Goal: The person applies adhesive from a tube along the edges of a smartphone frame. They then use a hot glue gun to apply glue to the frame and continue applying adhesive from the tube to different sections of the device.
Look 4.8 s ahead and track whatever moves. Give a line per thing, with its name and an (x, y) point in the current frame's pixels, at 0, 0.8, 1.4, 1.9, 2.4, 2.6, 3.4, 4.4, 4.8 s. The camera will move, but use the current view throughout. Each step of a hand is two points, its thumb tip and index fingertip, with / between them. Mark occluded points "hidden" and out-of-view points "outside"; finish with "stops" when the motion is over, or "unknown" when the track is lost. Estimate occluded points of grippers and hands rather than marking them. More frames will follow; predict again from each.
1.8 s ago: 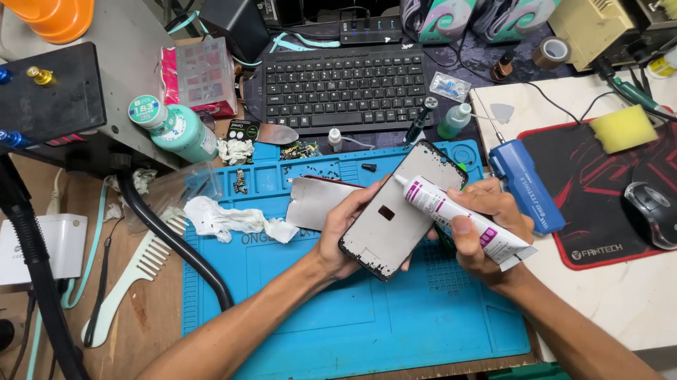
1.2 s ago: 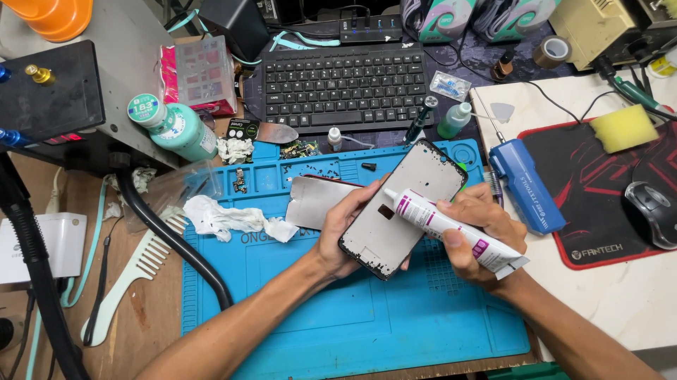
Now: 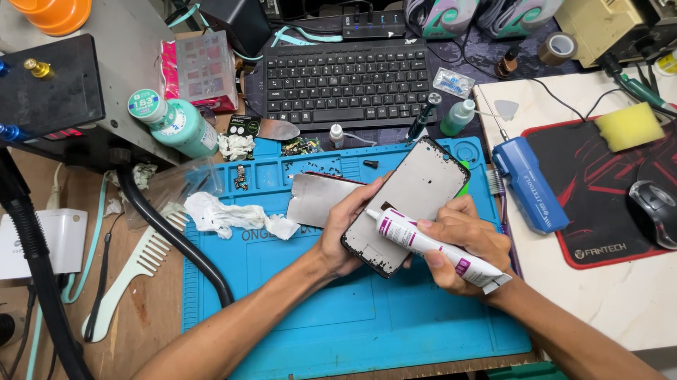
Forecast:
white and purple adhesive tube: (441, 250) (442, 249) (443, 248) (443, 248) (444, 247) (444, 246) (446, 246) (471, 223) (477, 214)
right hand: (426, 246)/(418, 225) (427, 244)/(421, 223) (429, 242)/(423, 221) (428, 243)/(423, 222) (428, 242)/(423, 221) (429, 241)/(423, 220) (429, 242)/(426, 222) (458, 221)/(459, 200) (470, 208)/(471, 190)

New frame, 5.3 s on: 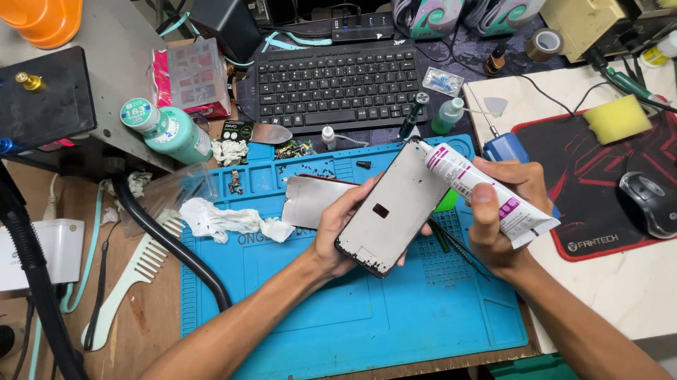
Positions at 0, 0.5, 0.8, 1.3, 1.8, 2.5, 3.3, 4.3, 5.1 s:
white and purple adhesive tube: (490, 192) (491, 191) (490, 193) (489, 193) (488, 195) (485, 196) (485, 198) (477, 208) (471, 213)
right hand: (481, 184)/(486, 168) (482, 184)/(486, 167) (480, 184)/(484, 168) (478, 185)/(483, 169) (477, 187)/(482, 170) (478, 190)/(477, 172) (475, 191)/(475, 174) (468, 205)/(465, 183) (463, 209)/(460, 189)

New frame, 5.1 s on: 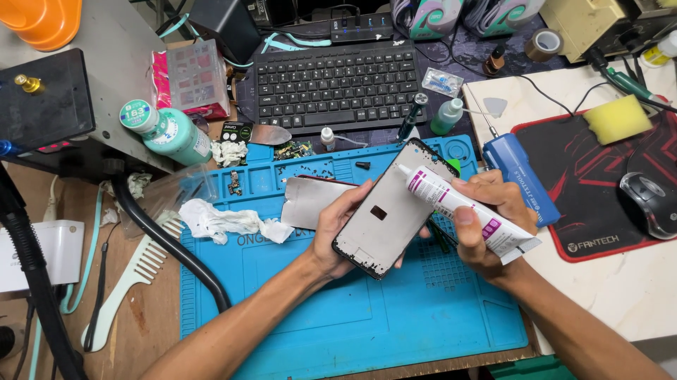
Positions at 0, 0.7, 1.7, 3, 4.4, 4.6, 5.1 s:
white and purple adhesive tube: (471, 214) (452, 225) (448, 229) (455, 221) (448, 226) (450, 225) (454, 220)
right hand: (462, 210)/(459, 190) (438, 223)/(436, 204) (434, 225)/(428, 203) (443, 219)/(439, 197) (436, 224)/(431, 202) (437, 224)/(432, 202) (443, 218)/(441, 199)

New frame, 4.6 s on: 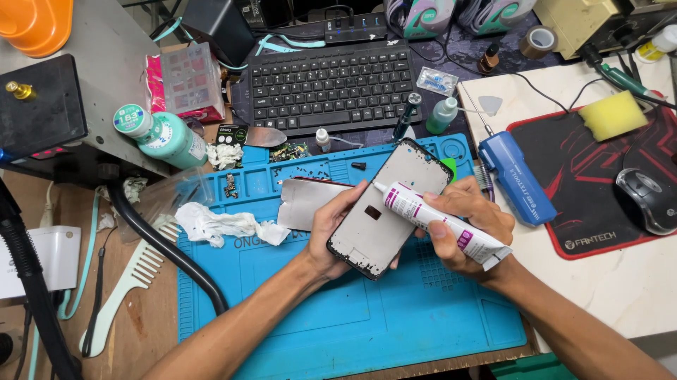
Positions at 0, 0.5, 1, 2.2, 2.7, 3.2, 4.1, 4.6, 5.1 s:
white and purple adhesive tube: (445, 224) (450, 219) (452, 217) (467, 201) (466, 204) (466, 204) (454, 212) (453, 212) (457, 208)
right hand: (432, 223)/(427, 201) (439, 217)/(436, 198) (440, 214)/(440, 197) (458, 195)/(460, 177) (460, 198)/(460, 179) (460, 199)/(458, 181) (442, 206)/(442, 191) (442, 206)/(442, 192) (449, 200)/(448, 186)

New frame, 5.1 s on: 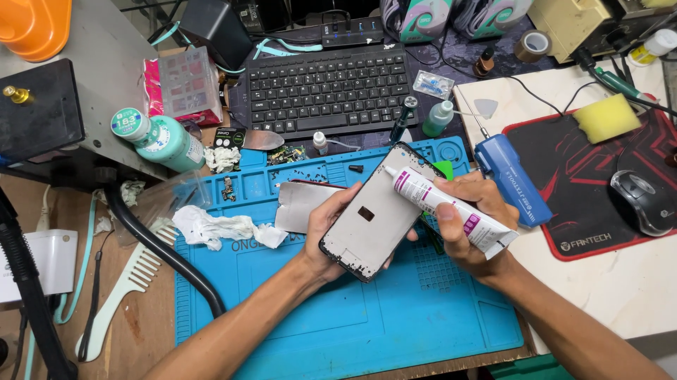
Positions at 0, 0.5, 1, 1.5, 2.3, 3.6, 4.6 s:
right hand: (445, 204)/(444, 190) (444, 198)/(444, 185) (444, 202)/(443, 188) (443, 203)/(442, 189) (436, 210)/(436, 193) stops

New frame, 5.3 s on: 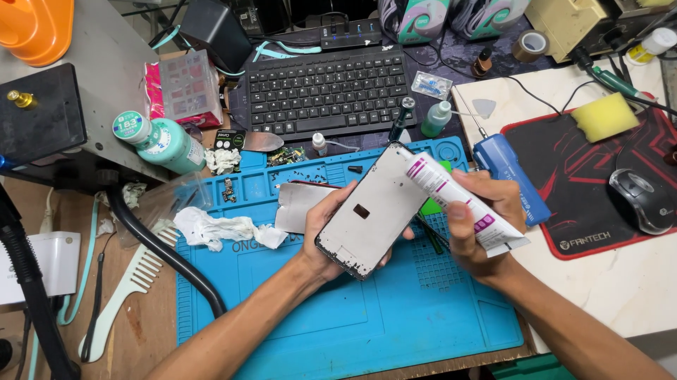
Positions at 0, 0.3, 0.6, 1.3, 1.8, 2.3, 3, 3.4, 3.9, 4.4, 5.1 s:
silver smartphone frame with black rim: (376, 211) (376, 211) (378, 211) (379, 211) (379, 212) (378, 213) (379, 212) (380, 212) (381, 212) (381, 212) (361, 193)
white and purple adhesive tube: (465, 202) (464, 204) (450, 209) (449, 209) (452, 208) (450, 208) (447, 210) (443, 216) (441, 218) (446, 215) (525, 127)
left hand: (356, 183)/(403, 202) (356, 183)/(403, 202) (358, 183)/(403, 201) (362, 185)/(404, 201) (362, 184)/(405, 200) (364, 184)/(405, 199) (363, 183)/(405, 201) (363, 184)/(404, 201) (361, 184)/(403, 201) (365, 187)/(400, 201) (335, 172)/(389, 177)
right hand: (455, 202)/(459, 181) (453, 201)/(462, 182) (441, 202)/(440, 185) (438, 207)/(438, 189) (444, 201)/(442, 184) (442, 200)/(442, 187) (436, 208)/(436, 192) (432, 211)/(432, 195) (430, 216)/(430, 198) (432, 213)/(432, 196) (564, 169)/(511, 107)

